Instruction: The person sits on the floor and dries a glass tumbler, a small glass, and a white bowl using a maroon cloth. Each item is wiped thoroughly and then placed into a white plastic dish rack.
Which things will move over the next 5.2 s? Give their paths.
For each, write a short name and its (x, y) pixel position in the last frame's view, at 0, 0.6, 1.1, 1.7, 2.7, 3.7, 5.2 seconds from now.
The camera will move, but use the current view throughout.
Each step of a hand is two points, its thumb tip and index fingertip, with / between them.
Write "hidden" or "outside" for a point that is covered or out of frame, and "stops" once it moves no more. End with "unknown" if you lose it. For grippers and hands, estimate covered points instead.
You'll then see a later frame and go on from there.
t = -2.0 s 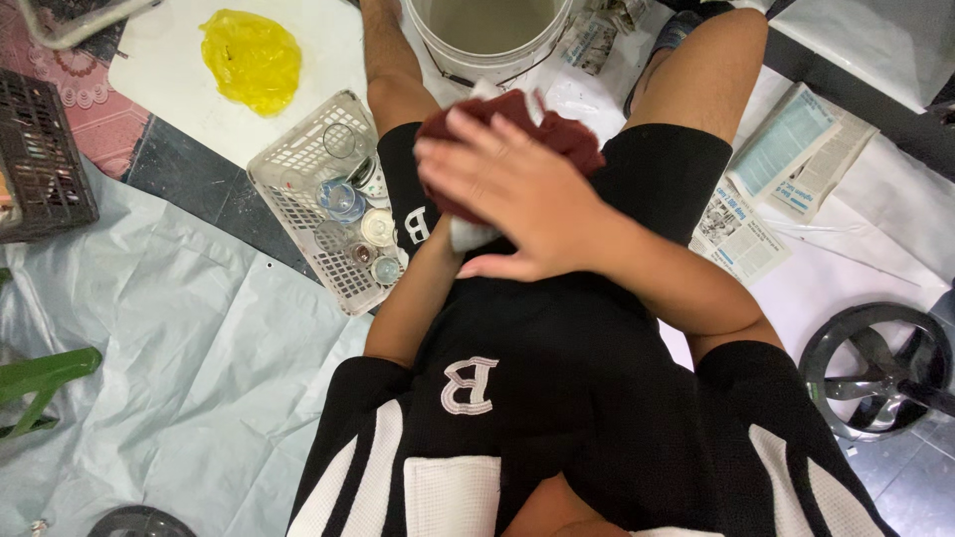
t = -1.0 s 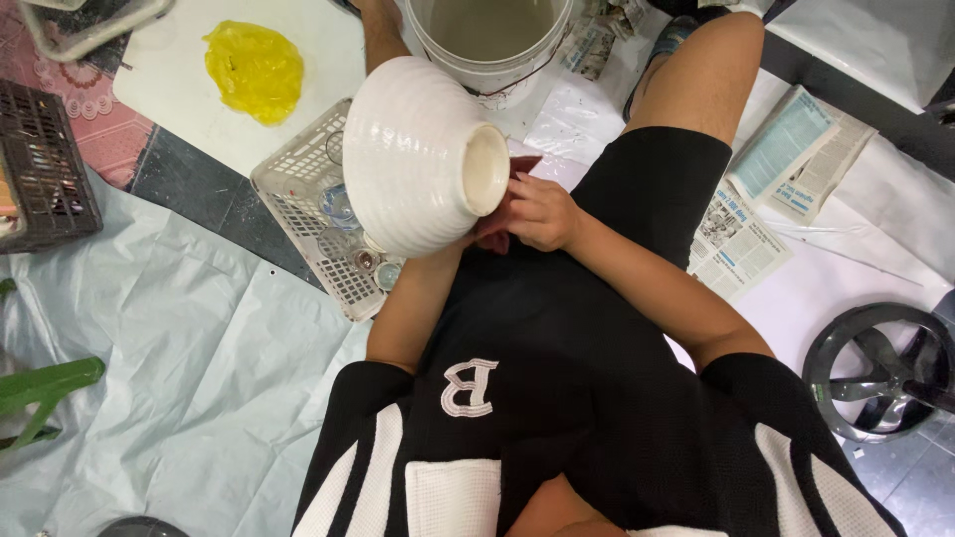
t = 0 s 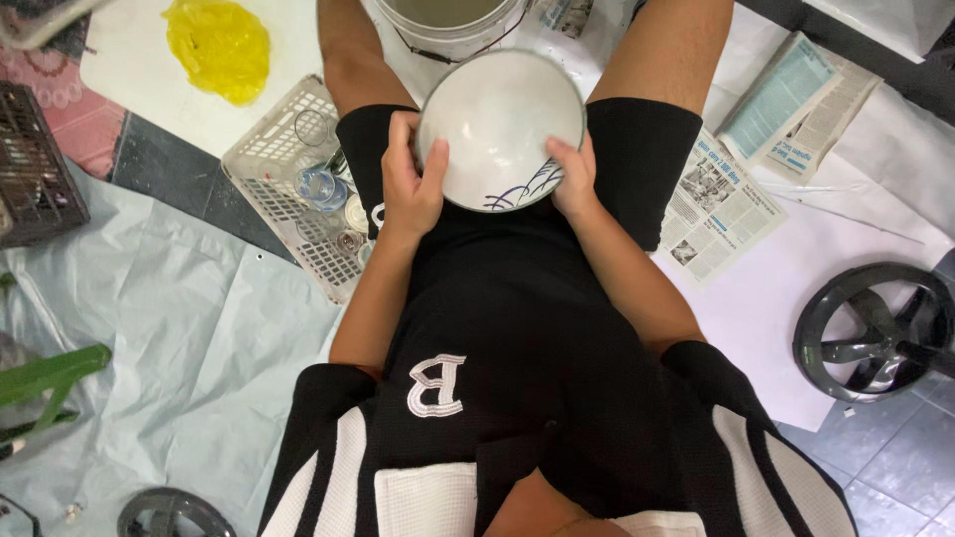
white ceramic bowl: (500, 131) (486, 122) (514, 113) (504, 91) (501, 78) (492, 79) (479, 104)
maroon cloth: hidden (595, 120) (489, 95) (512, 95) (462, 86) (531, 136) (486, 61)
left hand: (443, 137)/(434, 128) (426, 123)/(453, 107) (455, 118)/(480, 101) (440, 89)/(481, 73) (433, 84)/(471, 62) (423, 89)/(463, 71) (471, 95)/(500, 91)
right hand: (554, 136)/(550, 98) (630, 93)/(637, 68) (501, 154)/(482, 94) (521, 135)/(536, 99) (460, 112)/(462, 81) (532, 135)/(530, 118) (499, 83)/(484, 28)

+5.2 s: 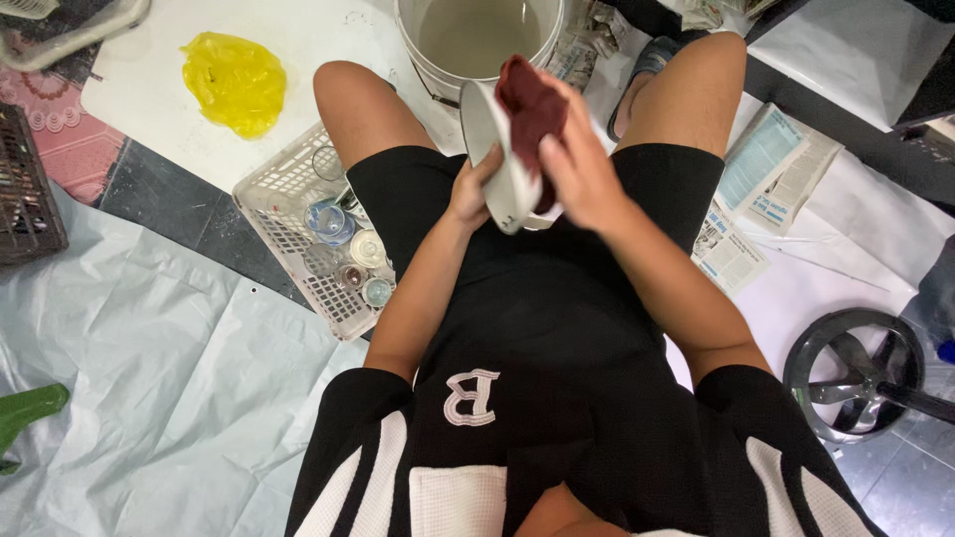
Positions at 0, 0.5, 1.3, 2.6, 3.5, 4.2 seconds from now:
white ceramic bowl: (500, 157) (434, 151) (486, 150) (493, 158) (526, 145) (540, 158)
maroon cloth: (533, 122) (493, 205) (551, 144) (529, 203) (596, 193) (513, 151)
left hand: (496, 148)/(519, 145) (451, 135)/(477, 117) (500, 152)/(521, 133) (491, 145)/(472, 123) (472, 172)/(497, 151) (493, 164)/(504, 135)
right hand: (546, 142)/(532, 94) (506, 211)/(498, 209) (548, 112)/(544, 94) (537, 185)/(522, 148) (588, 156)/(588, 134) (515, 173)/(522, 126)

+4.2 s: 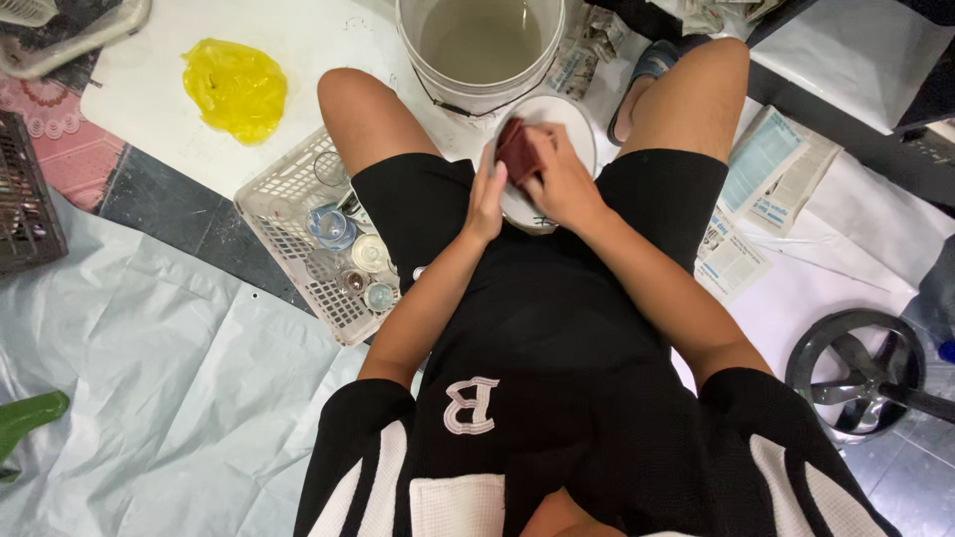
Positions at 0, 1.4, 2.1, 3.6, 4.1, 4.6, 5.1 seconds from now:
white ceramic bowl: (543, 157) (535, 163) (543, 160) outside hidden hidden hidden
maroon cloth: (516, 151) (481, 167) (497, 180) (598, 105) (592, 98) (573, 153) (392, 222)
left hand: (497, 163)/(507, 133) (474, 191)/(489, 157) (484, 186)/(503, 160) outside outside (363, 107)/(357, 85) (330, 303)/(322, 296)
right hand: (519, 172)/(525, 125) (492, 188)/(494, 159) (500, 185)/(499, 162) (602, 111)/(604, 91) (597, 107)/(595, 81) (599, 126)/(572, 112) (395, 182)/(383, 188)

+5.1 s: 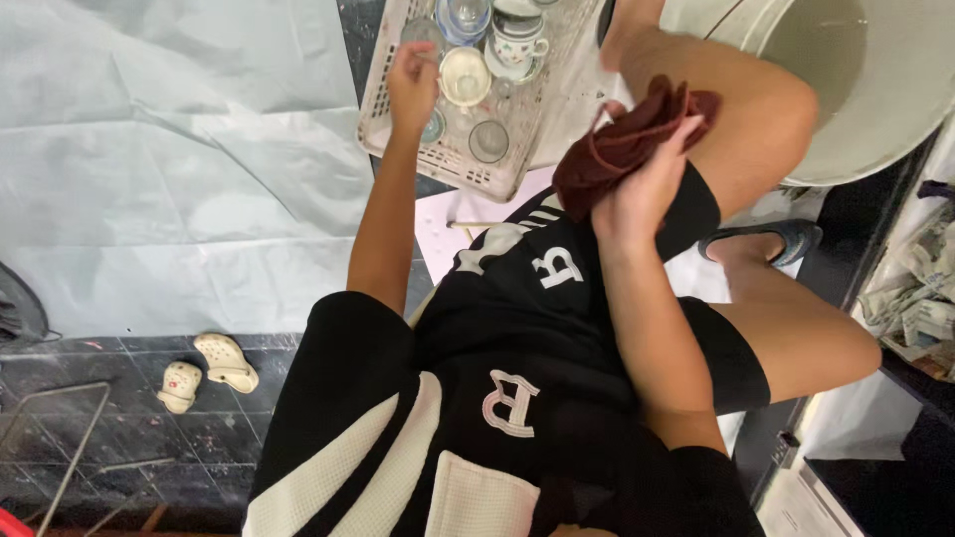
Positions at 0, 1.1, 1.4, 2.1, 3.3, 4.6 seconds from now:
maroon cloth: (627, 145) (600, 114) (655, 124) (810, 271) (879, 328) (738, 252)
small white cup with dark band: (516, 18) outside outside outside (771, 209) (734, 171)
left hand: (431, 63)/(431, 47) (524, 25)/(528, 10) outside outside (791, 151)/(830, 195) (734, 136)/(770, 184)
right hand: (693, 130)/(662, 98) (630, 111)/(615, 87) (716, 130)/(690, 93) (872, 304)/(861, 261) (870, 341)/(888, 317) (702, 282)/(736, 258)

